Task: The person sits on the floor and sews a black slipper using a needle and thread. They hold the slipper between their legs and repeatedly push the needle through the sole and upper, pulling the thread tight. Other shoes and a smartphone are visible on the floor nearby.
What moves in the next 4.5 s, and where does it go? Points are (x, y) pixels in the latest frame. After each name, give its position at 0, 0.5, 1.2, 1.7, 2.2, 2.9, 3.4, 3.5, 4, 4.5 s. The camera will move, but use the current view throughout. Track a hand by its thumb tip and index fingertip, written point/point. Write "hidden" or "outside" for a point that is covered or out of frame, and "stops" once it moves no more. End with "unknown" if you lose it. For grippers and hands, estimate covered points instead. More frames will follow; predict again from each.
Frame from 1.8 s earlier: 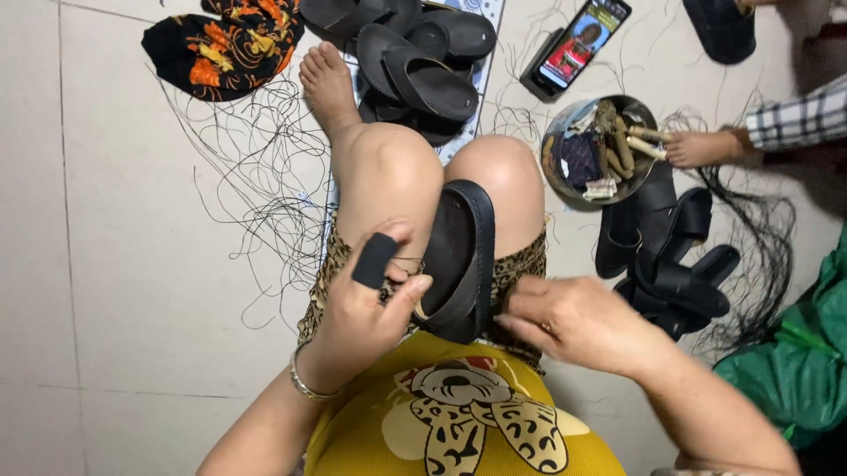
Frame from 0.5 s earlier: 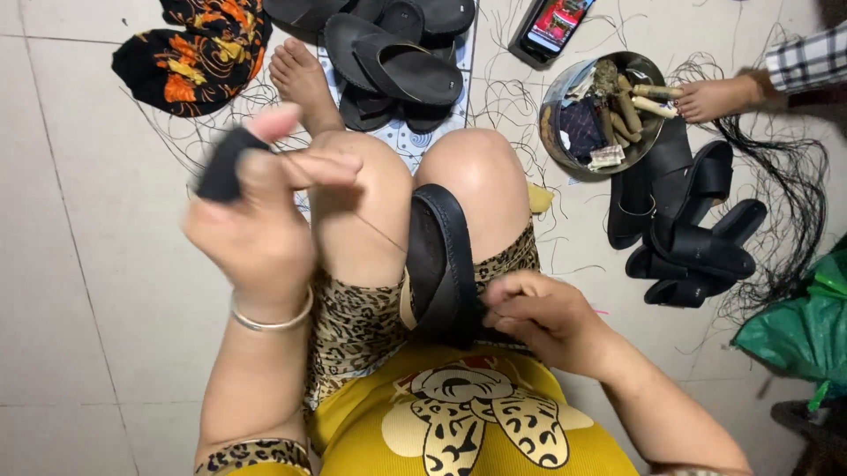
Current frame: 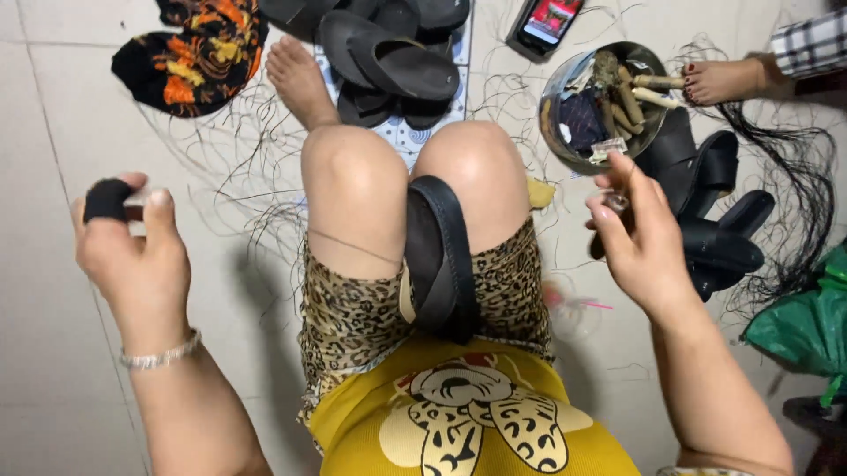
sewing awl needle: (609, 218) (490, 286) (464, 281) (578, 265) (498, 285) (589, 224) (716, 224) (636, 229) (502, 312) (606, 241)
black sewing thread: (351, 245) (362, 255) (423, 282) (408, 271) (390, 270) (367, 266) (529, 247) (531, 236) (497, 272) (359, 269)
left hand: (170, 195)/(161, 189) (468, 312)/(430, 334) (434, 340)/(427, 322) (401, 289)/(399, 284) (361, 272)/(355, 246) (298, 267)/(309, 257) (383, 298)/(382, 288) (410, 304)/(395, 319) (440, 290)/(395, 284) (276, 274)/(279, 263)
right hand: (586, 217)/(596, 167) (516, 297)/(477, 280) (469, 292)/(467, 266) (575, 286)/(558, 249) (498, 290)/(494, 287) (584, 206)/(586, 211) (714, 224)/(720, 212) (637, 219)/(641, 202) (497, 308)/(489, 323) (601, 201)/(608, 179)

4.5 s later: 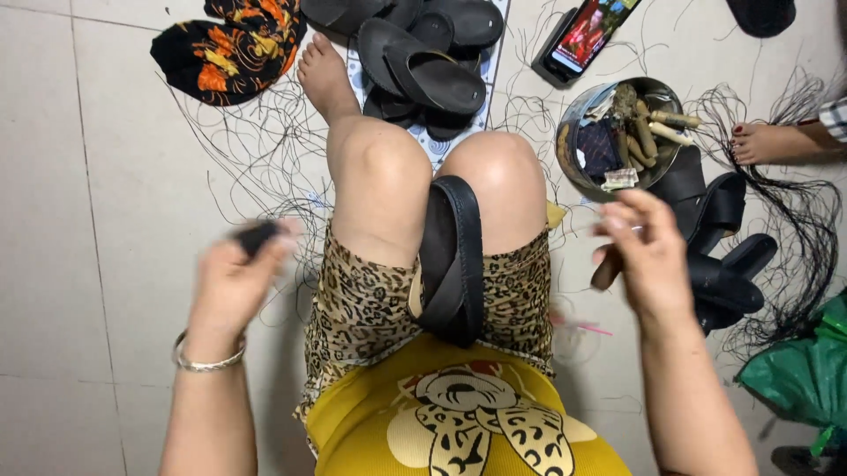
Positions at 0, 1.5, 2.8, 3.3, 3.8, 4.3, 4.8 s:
black flip-flop slipper: (450, 259) (460, 253) (461, 251) (474, 250) (471, 247) (459, 274) (453, 253)
sewing awl needle: (613, 258) (479, 276) (513, 315) (529, 281) (678, 258) (633, 269) (515, 307)
black sewing thread: (371, 258) (438, 274) (456, 272) (428, 256) (570, 237) (524, 269) (397, 209)
left hand: (293, 250)/(297, 240) (456, 307)/(434, 318) (455, 325)/(443, 316) (470, 318)/(470, 331) (457, 308)/(453, 304) (434, 317)/(405, 339) (351, 139)/(362, 127)
right hand: (612, 218)/(621, 198) (494, 284)/(487, 253) (517, 314)/(518, 318) (528, 281)/(510, 265) (723, 215)/(707, 229) (620, 263)/(626, 234) (517, 310)/(506, 319)

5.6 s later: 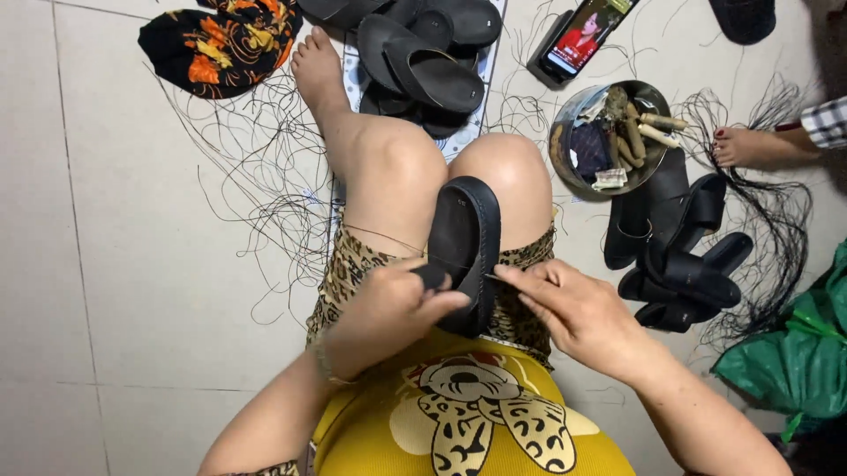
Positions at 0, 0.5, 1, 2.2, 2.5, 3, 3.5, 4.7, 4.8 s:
sewing awl needle: (510, 280) (486, 277) (495, 281) (494, 281) (567, 316) (554, 276) (497, 294) (513, 305) (513, 308)
black sewing thread: (384, 235) (384, 235) (454, 276) (466, 274) (420, 261) (411, 250) (399, 260) (434, 269) (428, 267)
left hand: (463, 291)/(437, 301) (480, 300)/(446, 326) (462, 326)/(471, 305) (476, 283)/(469, 278) (407, 254)/(409, 240) (390, 253)/(394, 232) (377, 275)/(382, 260) (449, 305)/(442, 265) (443, 282)/(413, 245)
right hand: (531, 296)/(504, 271) (504, 289)/(489, 270) (502, 291)/(500, 258) (507, 292)/(498, 263) (587, 314)/(576, 301) (548, 278)/(538, 258) (505, 291)/(502, 270) (510, 308)/(494, 289) (507, 311)/(492, 306)

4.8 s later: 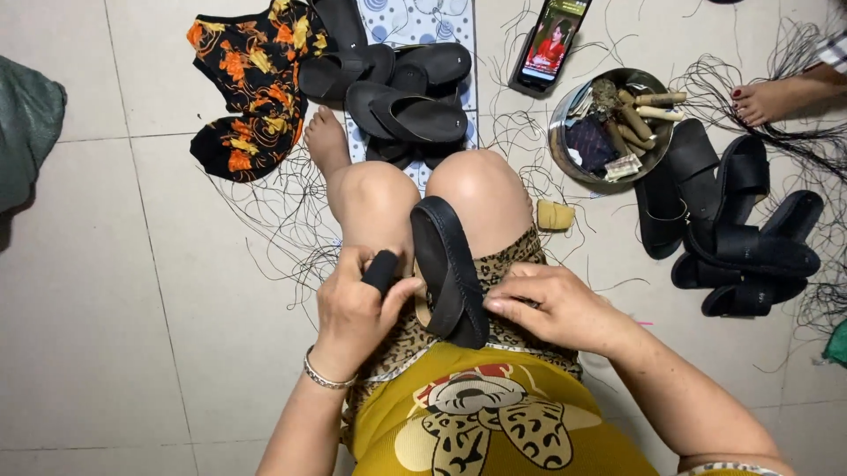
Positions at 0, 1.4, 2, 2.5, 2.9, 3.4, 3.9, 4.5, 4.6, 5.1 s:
sewing awl needle: (503, 300) (490, 270) (478, 275) (526, 275) (543, 284) (523, 267) (659, 228) (548, 268) (513, 290) (511, 266)
black sewing thread: (418, 275) (385, 274) (439, 275) (456, 274) (445, 267) (451, 261) (562, 236) (505, 259) (445, 279) (383, 248)
left hand: (428, 285)/(396, 256) (475, 304)/(437, 327) (430, 307)/(428, 314) (436, 282)/(432, 288) (419, 299)/(410, 283) (472, 318)/(471, 331) (464, 317)/(458, 318) (438, 305)/(429, 327) (393, 287)/(420, 290) (282, 179)/(306, 175)
right hand: (495, 303)/(484, 302) (521, 281)/(485, 268) (489, 283)/(480, 247) (551, 280)/(518, 253) (547, 267)/(538, 283) (529, 271)/(514, 253) (675, 175)/(673, 185) (537, 264)/(528, 241) (507, 299)/(491, 269) (521, 233)/(527, 278)

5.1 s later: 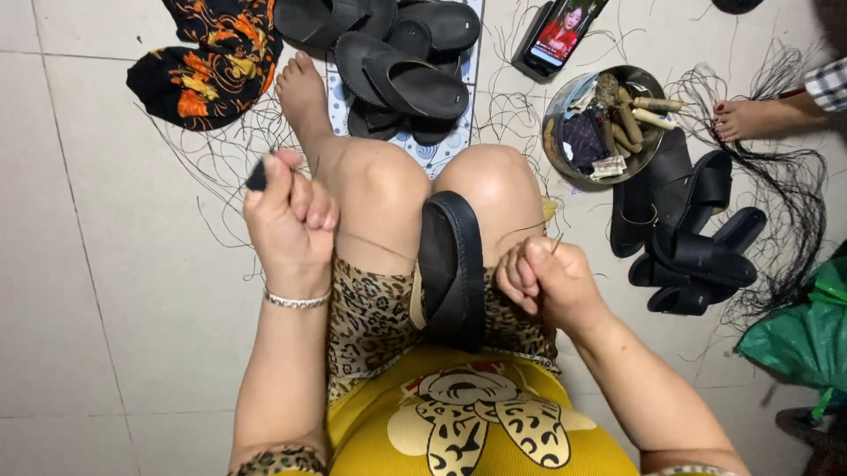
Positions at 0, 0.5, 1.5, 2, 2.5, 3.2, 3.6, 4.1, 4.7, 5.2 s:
black flip-flop slipper: (449, 268) (449, 268) (452, 280) stops
sewing awl needle: (521, 282) (506, 285) (483, 290) (597, 281) (539, 290) (550, 277) (529, 297) (538, 300) (523, 292) (526, 286)
black sewing thread: (377, 246) (362, 257) (441, 292) (506, 282) (411, 280) (504, 268) (412, 279) (497, 293) (429, 281) (495, 275)
left hand: (265, 156)/(295, 155) (425, 276)/(402, 291) (448, 333)/(421, 342) (428, 293)/(429, 285) (397, 277)/(392, 253) (377, 266)/(392, 263) (394, 271)/(401, 275) (404, 268)/(399, 279) stops
right hand: (539, 250)/(535, 294) (531, 295)/(502, 268) (488, 303)/(486, 270) (595, 300)/(578, 268) (531, 285)/(523, 280) (527, 257)/(530, 252) (503, 291)/(503, 264) (526, 284)/(512, 284) (525, 277)/(505, 271) (521, 262)/(517, 260)

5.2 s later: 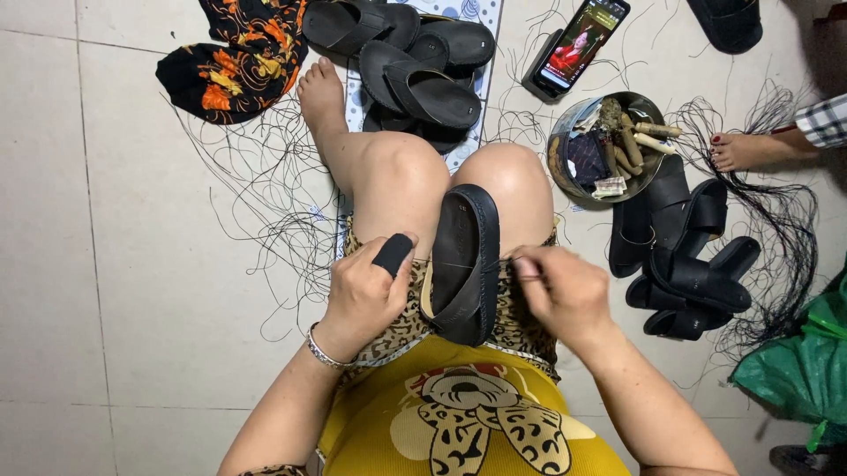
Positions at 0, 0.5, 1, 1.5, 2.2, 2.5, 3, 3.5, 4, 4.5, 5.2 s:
black flip-flop slipper: (462, 264) (462, 264) (465, 259) (456, 253) (451, 260) (449, 260) (443, 249) (454, 261) stops
sewing awl needle: (532, 278) (788, 317) (524, 292) (528, 275) (499, 276) (494, 274) (467, 262) (479, 275) (595, 273) (503, 272) (487, 276)
black sewing thread: (504, 260) (397, 259) (496, 271) (495, 252) (503, 244) (503, 244) (503, 244) (450, 270) (404, 247) (444, 270) (445, 269)
left hand: (408, 247)/(406, 260) (307, 234)/(306, 225) (468, 334)/(471, 323) (443, 242)/(407, 276) (469, 300)/(443, 289) (474, 299)/(425, 317) (468, 291)/(438, 312) (451, 284)/(451, 267) (381, 243)/(383, 220) (478, 299)/(433, 319) (454, 304)/(434, 319)
right hand: (528, 254)/(524, 252) (821, 291)/(826, 289) (512, 294)/(503, 259) (547, 249)/(542, 294) (516, 290)/(488, 266) (520, 288)/(488, 270) (486, 269)/(478, 251) (495, 281)/(484, 248) (607, 284)/(588, 249) (522, 285)/(495, 267) (496, 287)/(490, 245)

